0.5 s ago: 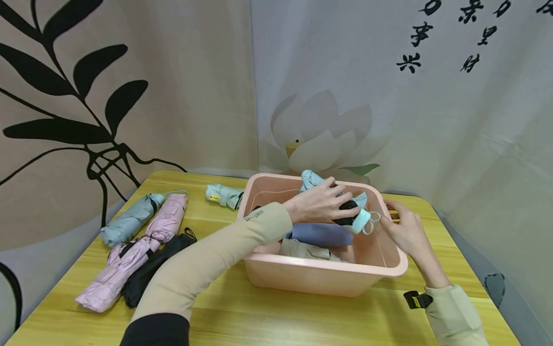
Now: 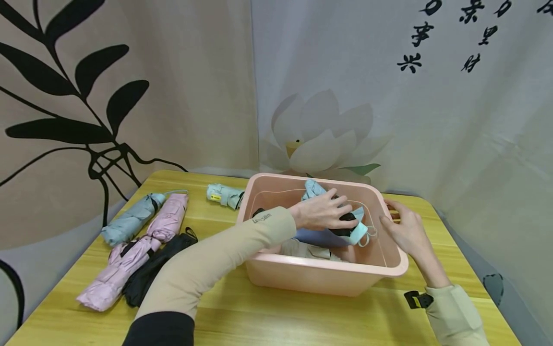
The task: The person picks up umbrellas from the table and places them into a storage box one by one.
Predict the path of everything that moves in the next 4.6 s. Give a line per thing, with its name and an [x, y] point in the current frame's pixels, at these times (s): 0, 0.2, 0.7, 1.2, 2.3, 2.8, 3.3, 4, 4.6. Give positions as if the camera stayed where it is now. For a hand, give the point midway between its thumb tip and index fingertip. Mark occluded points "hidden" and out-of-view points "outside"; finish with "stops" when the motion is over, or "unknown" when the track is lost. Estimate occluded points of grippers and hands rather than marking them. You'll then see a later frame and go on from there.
pale blue and black folded umbrella: [339, 213] [338, 217] [339, 228] [337, 246] [327, 241] stops
left hand: [340, 224] [338, 226] [340, 234] [343, 233] [314, 183] [255, 165] [237, 194] stops

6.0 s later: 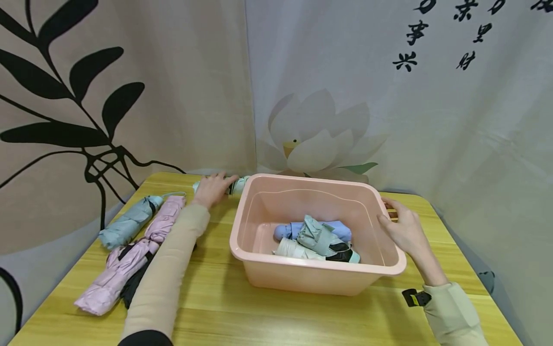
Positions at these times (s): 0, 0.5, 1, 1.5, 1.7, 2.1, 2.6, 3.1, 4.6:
mint green folded umbrella: [223, 186] [220, 170] [222, 157] [235, 148] [243, 146] [262, 147] [293, 158] [326, 181] [342, 223]
left hand: [229, 186] [225, 170] [227, 160] [238, 152] [244, 150] [261, 148] [291, 162] [323, 186] [339, 231]

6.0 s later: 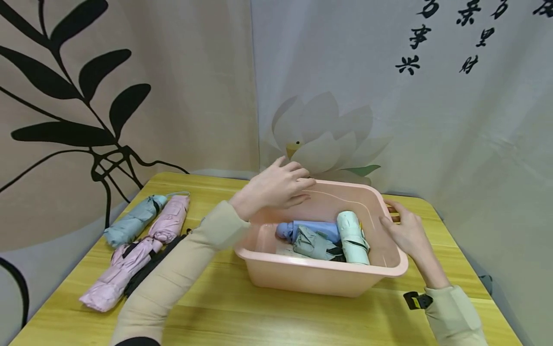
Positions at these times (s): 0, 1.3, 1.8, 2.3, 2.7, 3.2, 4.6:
short pink folded umbrella: [170, 219] [174, 218] [174, 216] [176, 216] [180, 209] [188, 195] [220, 166]
left hand: [306, 190] [182, 201] [179, 207] [180, 206] [184, 203] [192, 191] [224, 170]

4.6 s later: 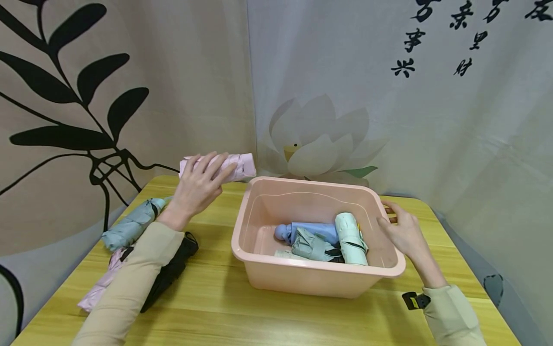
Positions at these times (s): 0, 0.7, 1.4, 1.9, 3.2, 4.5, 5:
short pink folded umbrella: [218, 168] [233, 168] [258, 170] [288, 172] [340, 191] [326, 239] [326, 239]
left hand: [222, 172] [239, 174] [262, 173] [290, 176] [340, 198] [339, 208] [331, 192]

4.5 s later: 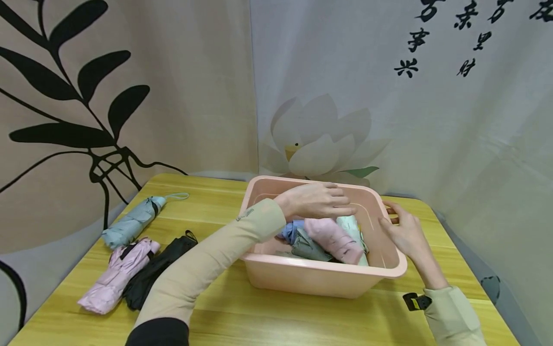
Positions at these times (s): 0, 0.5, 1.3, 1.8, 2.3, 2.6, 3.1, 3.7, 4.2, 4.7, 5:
light blue folded umbrella with wrist loop: [133, 223] [133, 223] [133, 223] [133, 223] [133, 223] [138, 221] [138, 221] [142, 219] [149, 215] [156, 206] [166, 200]
left hand: [341, 209] [333, 192] [255, 175] [191, 183] [155, 200] [144, 207] [140, 211] [144, 212] [150, 207] [159, 200] [167, 194]

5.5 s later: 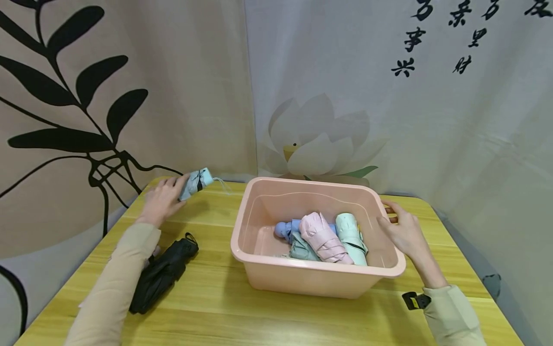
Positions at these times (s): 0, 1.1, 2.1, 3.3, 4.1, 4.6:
light blue folded umbrella with wrist loop: [181, 190] [213, 169] [253, 170] [321, 187] [345, 208] [342, 224]
left hand: [184, 187] [214, 172] [255, 176] [320, 196] [340, 211] [338, 227]

